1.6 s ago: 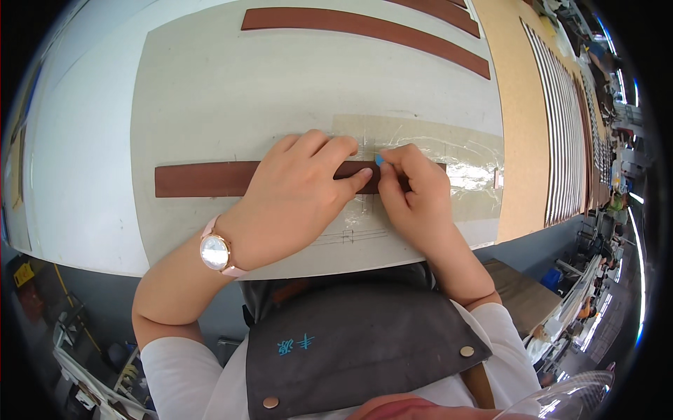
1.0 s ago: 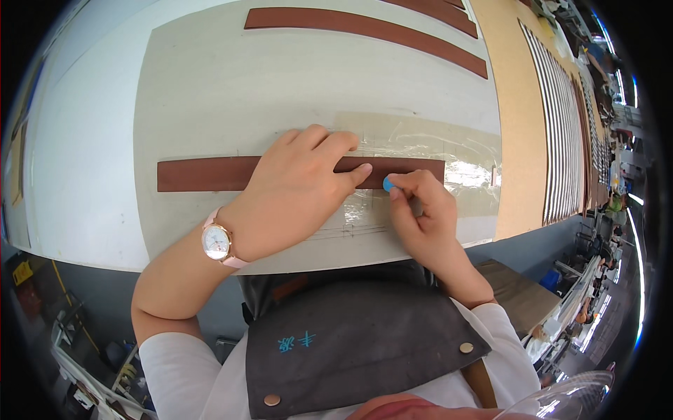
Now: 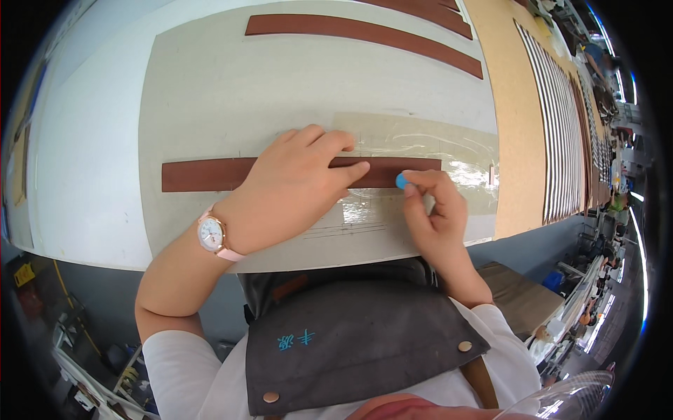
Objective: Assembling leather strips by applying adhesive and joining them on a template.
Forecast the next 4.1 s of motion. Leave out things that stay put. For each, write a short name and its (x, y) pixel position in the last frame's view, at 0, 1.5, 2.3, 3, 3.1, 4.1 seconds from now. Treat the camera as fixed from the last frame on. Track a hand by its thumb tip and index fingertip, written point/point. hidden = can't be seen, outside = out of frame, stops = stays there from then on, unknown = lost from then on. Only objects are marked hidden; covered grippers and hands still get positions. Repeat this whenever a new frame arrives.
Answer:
folded brown leather strip: (305, 172) (314, 18) (338, 14) outside stops
pointed brown leather strip with white lining: (544, 119) (535, 135) (531, 129) (520, 146) (519, 146) (404, 234)
small blue marking chalk: (402, 181) (502, 175) stops
left hand: (337, 191)/(362, 169) (381, 60)/(394, 27) (398, 40)/(405, 15) (501, 158)/(523, 166) (499, 158)/(515, 164) (193, 236)/(217, 196)
right hand: (406, 191)/(406, 177) (502, 195)/(512, 179) (506, 199)/(515, 186) (520, 240)/(527, 217) (523, 245)/(529, 221) (446, 209)/(464, 188)

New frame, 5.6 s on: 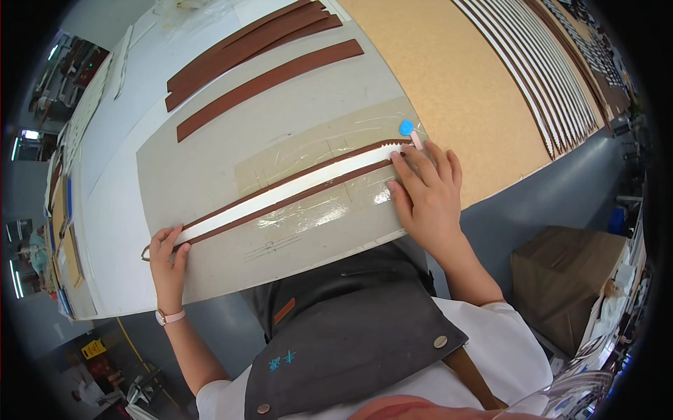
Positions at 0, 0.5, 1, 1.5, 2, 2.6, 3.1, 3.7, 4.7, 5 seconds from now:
pointed brown leather strip with white lining: (284, 192) (275, 194) (277, 194) (274, 193) (272, 198) (262, 207) (261, 205) (265, 204) (265, 204) (259, 206)
left hand: (186, 247)/(178, 226) (297, 198)/(318, 174) (312, 194)/(337, 177) (309, 197)/(335, 181) (311, 203)/(336, 184) (323, 199)/(325, 177) (305, 211)/(318, 179) (310, 202)/(331, 180) (313, 209)/(320, 175) (294, 213)/(300, 184)
right hand: (396, 183)/(395, 155) (397, 181)/(397, 154) (395, 182)/(399, 157) (398, 190)/(403, 164) (357, 181)/(348, 155) (352, 185)/(341, 158) (353, 177)/(344, 158) (353, 183)/(340, 156) (349, 205)/(347, 185) (350, 203)/(350, 182)

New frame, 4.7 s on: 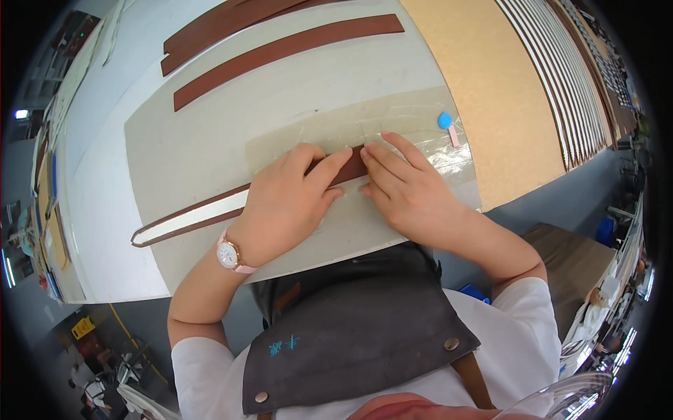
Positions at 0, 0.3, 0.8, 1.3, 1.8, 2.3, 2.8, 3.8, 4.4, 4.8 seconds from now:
pointed brown leather strip with white lining: (279, 188) (271, 190) (265, 193) (258, 191) (256, 197) (260, 204) (244, 195) (249, 189) (251, 188) (245, 195)
left hand: (333, 196)/(346, 159) (312, 199)/(321, 167) (313, 190)/(326, 157) (323, 187)/(332, 156) (327, 201)/(329, 162) (324, 196)/(333, 168) (308, 193)/(314, 151) (285, 183)/(302, 160) (286, 185)/(303, 161) (279, 190)/(291, 166)
right hand: (373, 195)/(373, 173) (374, 192)/(376, 170) (373, 192)/(374, 168) (348, 220)/(337, 171) (375, 181)/(372, 134) (371, 184)/(367, 158) (374, 148)/(354, 150) (381, 184)/(368, 163) (392, 180)/(385, 161) (380, 186)/(367, 165)

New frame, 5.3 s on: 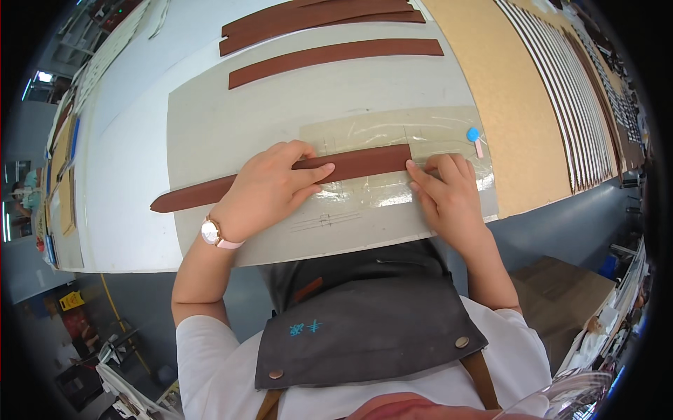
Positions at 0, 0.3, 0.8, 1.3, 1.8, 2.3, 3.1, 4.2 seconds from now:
small blue marking chalk: (472, 134) (472, 134) (472, 134) (362, 175) (351, 178) (356, 177) (359, 155) (446, 115)
right hand: (416, 185)/(408, 166) (417, 185)/(410, 166) (477, 140)/(474, 121) (365, 178)/(364, 167) (358, 182)/(355, 174) (359, 187)/(362, 180) (356, 158)/(358, 153) (446, 133)/(449, 111)

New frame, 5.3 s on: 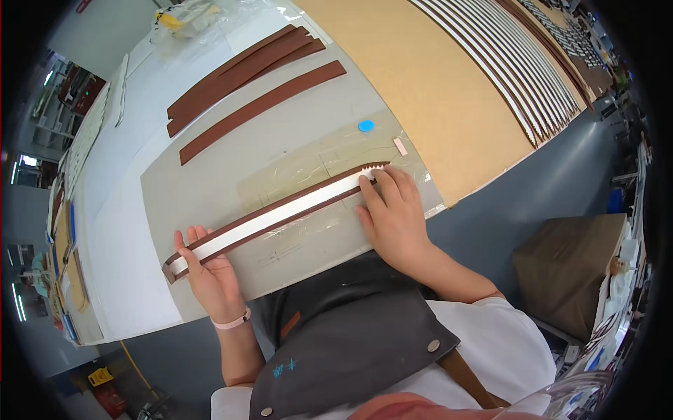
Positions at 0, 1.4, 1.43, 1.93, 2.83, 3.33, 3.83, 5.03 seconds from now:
pointed brown leather strip with white lining: (268, 219) (290, 204) (290, 204) (291, 203) (291, 203) (289, 203) (279, 211) (266, 219)
left hand: (178, 251)/(177, 232) (271, 233)/(276, 213) (279, 228)/(286, 208) (308, 209)/(326, 191) (302, 209)/(330, 192) (303, 209)/(330, 191) (306, 212)/(331, 192) (312, 214)/(328, 200)
right hand: (360, 210)/(362, 180) (369, 200)/(375, 170) (370, 200)/(376, 170) (372, 201)/(378, 172) (374, 201)/(378, 171) (384, 198)/(385, 175) (353, 193)/(344, 170) (343, 196)/(333, 171)

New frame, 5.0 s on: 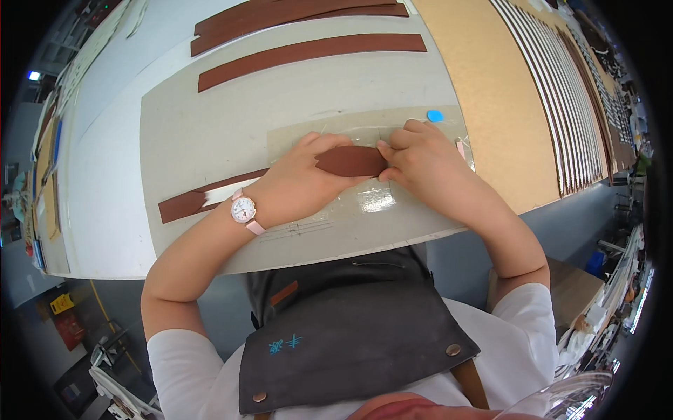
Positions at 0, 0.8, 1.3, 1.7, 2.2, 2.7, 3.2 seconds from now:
left hand: (343, 186)/(366, 177) (343, 188)/(360, 163) (340, 185)/(360, 173) (337, 185)/(361, 175) (338, 187)/(360, 176) (347, 188)/(376, 160) (340, 187)/(363, 160)
right hand: (385, 178)/(381, 147) (384, 175)/(383, 149) (385, 181)/(379, 145) (387, 182)/(379, 144) (392, 205)/(389, 170) (385, 203)/(385, 172) (380, 202)/(380, 175)

